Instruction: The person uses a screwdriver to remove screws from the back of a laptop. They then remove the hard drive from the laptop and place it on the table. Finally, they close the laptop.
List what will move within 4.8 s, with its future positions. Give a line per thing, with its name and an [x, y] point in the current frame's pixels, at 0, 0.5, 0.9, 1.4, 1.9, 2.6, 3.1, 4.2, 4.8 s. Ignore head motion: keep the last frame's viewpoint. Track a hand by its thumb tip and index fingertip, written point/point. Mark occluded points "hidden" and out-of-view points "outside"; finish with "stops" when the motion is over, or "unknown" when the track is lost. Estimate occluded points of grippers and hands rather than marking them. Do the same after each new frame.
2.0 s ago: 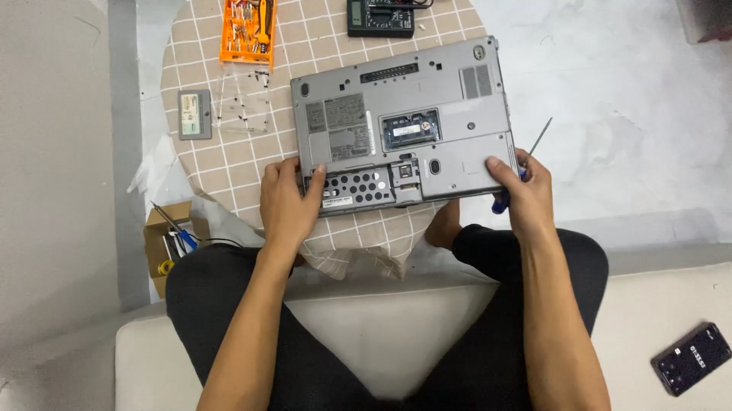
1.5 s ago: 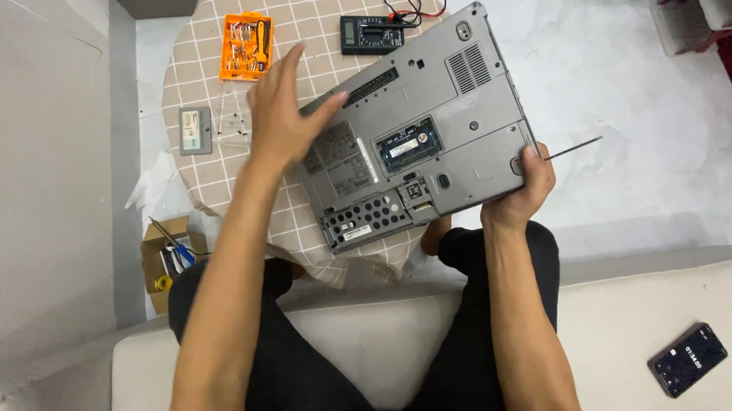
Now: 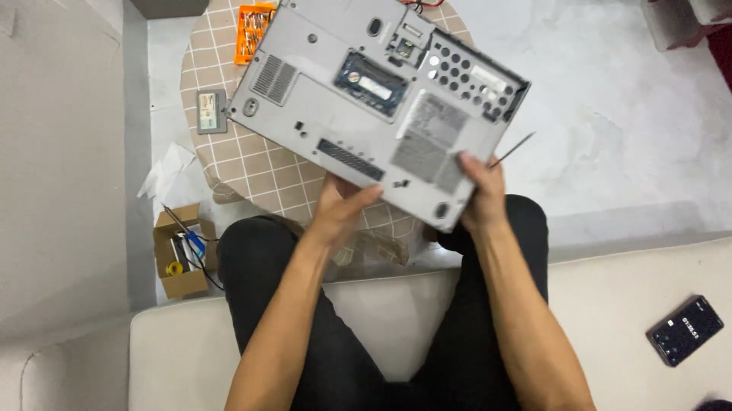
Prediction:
grey laptop: [380, 97] [403, 127] [407, 136] [407, 135] [409, 129] [382, 134] [334, 143] [306, 149] [307, 150]
blue-handled screwdriver: [499, 160] [520, 110] [531, 112] [482, 163] [507, 185] [381, 164] [323, 150] hidden [290, 160]
left hand: [384, 192]/[362, 149] [310, 150]/[289, 126] [289, 150]/[302, 132] [342, 182]/[303, 134] [347, 171]/[309, 136] [340, 165]/[308, 137] [335, 161]/[303, 133] [326, 159]/[304, 136] [334, 165]/[304, 135]
right hand: [457, 154]/[459, 140] [497, 110]/[490, 109] [514, 106]/[491, 92] [522, 93]/[477, 91] [509, 174]/[511, 155] [368, 171]/[395, 137] [309, 149]/[324, 130] [296, 149]/[342, 171] [294, 161]/[331, 131]

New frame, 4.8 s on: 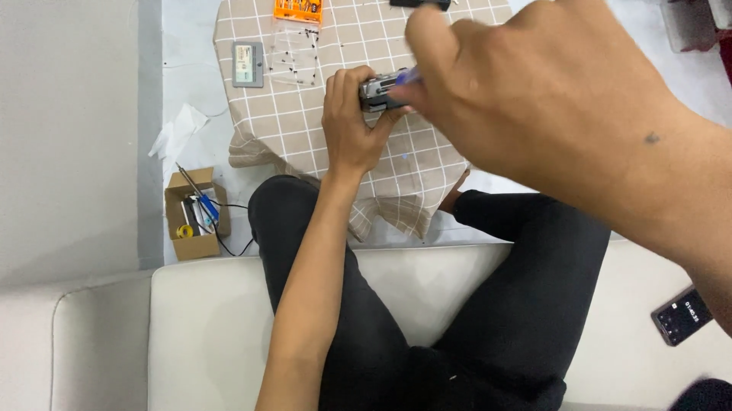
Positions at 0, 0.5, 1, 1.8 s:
blue-handled screwdriver: [406, 79] [405, 85] [405, 91] [422, 75]
right hand: [407, 81]/[461, 45] [481, 100]/[446, 104] [396, 131]/[435, 75] [422, 84]/[475, 64]

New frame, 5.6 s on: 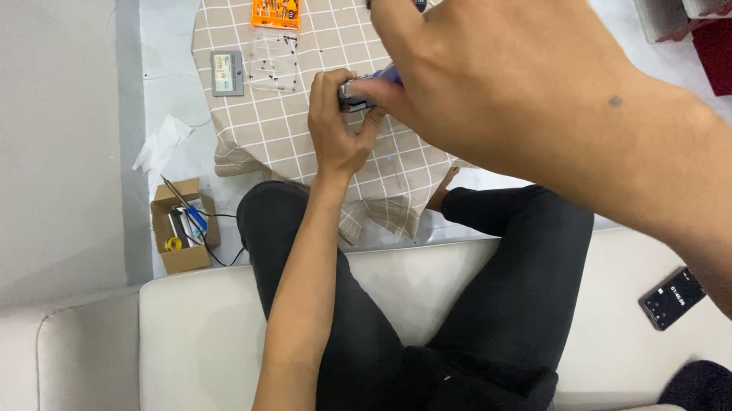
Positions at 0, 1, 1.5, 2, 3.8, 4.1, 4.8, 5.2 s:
grey laptop: [352, 100] [365, 90] [397, 85] [474, 60] [409, 78] [401, 66] [435, 51] [455, 84]
blue-handled screwdriver: [383, 76] [408, 88] [449, 54] [389, 97] hidden [276, 16] outside outside
left hand: [383, 100]/[355, 79] [385, 102]/[356, 80] [386, 102]/[355, 79] [372, 96]/[356, 81] [383, 105]/[353, 81] [388, 112]/[352, 76] [372, 105]/[344, 72] [379, 115]/[352, 80]
right hand: [370, 86]/[421, 26] [387, 101]/[385, 81] [421, 69]/[416, 59] [353, 99]/[364, 86] unknown

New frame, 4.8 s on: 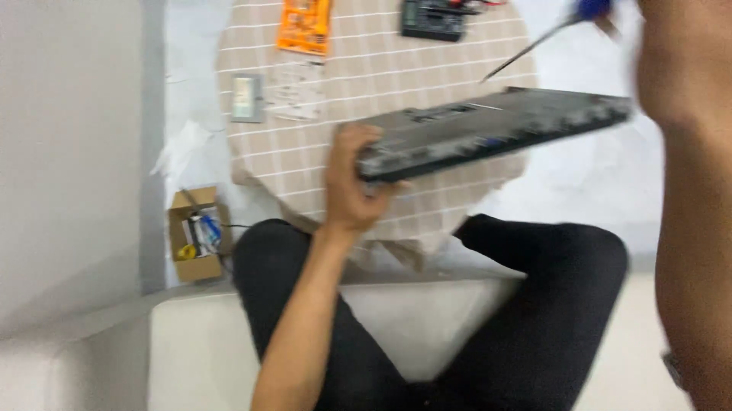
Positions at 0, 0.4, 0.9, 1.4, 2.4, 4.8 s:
grey laptop: [480, 128] [500, 164] [497, 161] [496, 157] [495, 157] [478, 87]
blue-handled screwdriver: [566, 23] outside outside outside outside hidden
left hand: [406, 180]/[377, 140] [417, 209]/[387, 159] [421, 207]/[387, 157] [417, 205]/[387, 157] [416, 203]/[384, 156] [376, 98]/[358, 62]
right hand: outside/[667, 26] outside outside outside outside unknown

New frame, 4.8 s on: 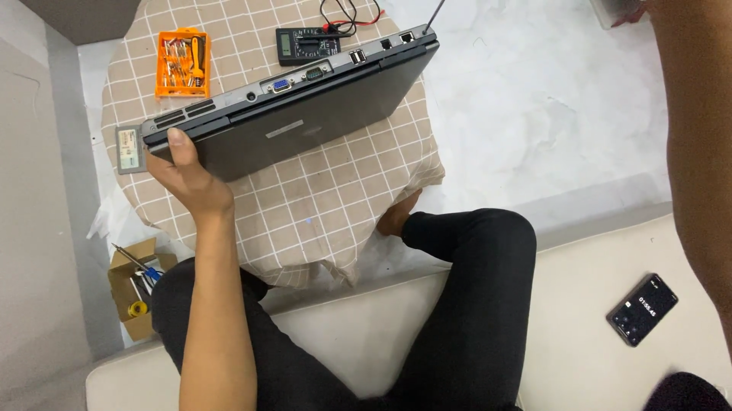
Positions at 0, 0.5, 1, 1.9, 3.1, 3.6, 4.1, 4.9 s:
grey laptop: [295, 105] [288, 102] [308, 137] [325, 175] [326, 184] stops
blue-handled screwdriver: hidden hidden hidden [525, 183] [519, 176] [516, 177] [518, 178] [507, 173]
left hand: [173, 135]/[157, 103] [161, 129]/[141, 105] [194, 185]/[202, 170] [196, 222]/[220, 190] [187, 222]/[219, 193] stops

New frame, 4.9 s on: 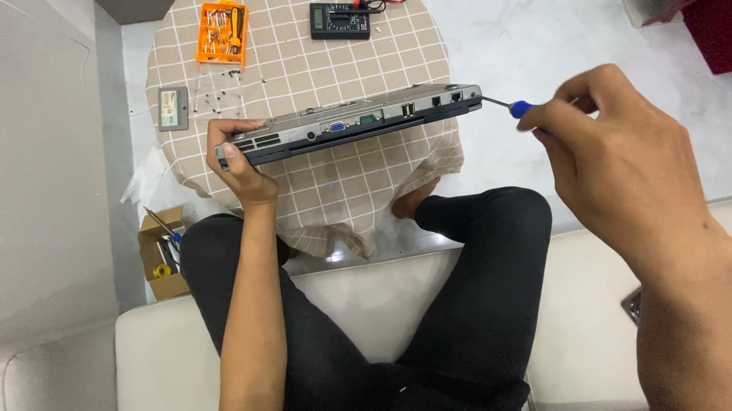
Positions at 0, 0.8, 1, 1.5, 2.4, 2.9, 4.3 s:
grey laptop: [349, 124] [347, 124] [347, 124] [349, 125] [356, 160] [344, 159] [348, 160]
blue-handled screwdriver: [522, 110] [532, 117] [529, 116] [524, 135] [502, 227] [470, 244] [461, 240]
left hand: [223, 145]/[251, 129] [224, 142]/[252, 127] [225, 143]/[252, 128] [226, 149]/[253, 131] [267, 207]/[262, 195] [271, 205]/[269, 208] [465, 221]/[461, 214]
right hand: [539, 130]/[531, 111] [532, 135]/[544, 98] [539, 129]/[547, 110] [532, 158]/[530, 127] [501, 242]/[501, 220] [470, 256]/[469, 242] [458, 255]/[469, 241]

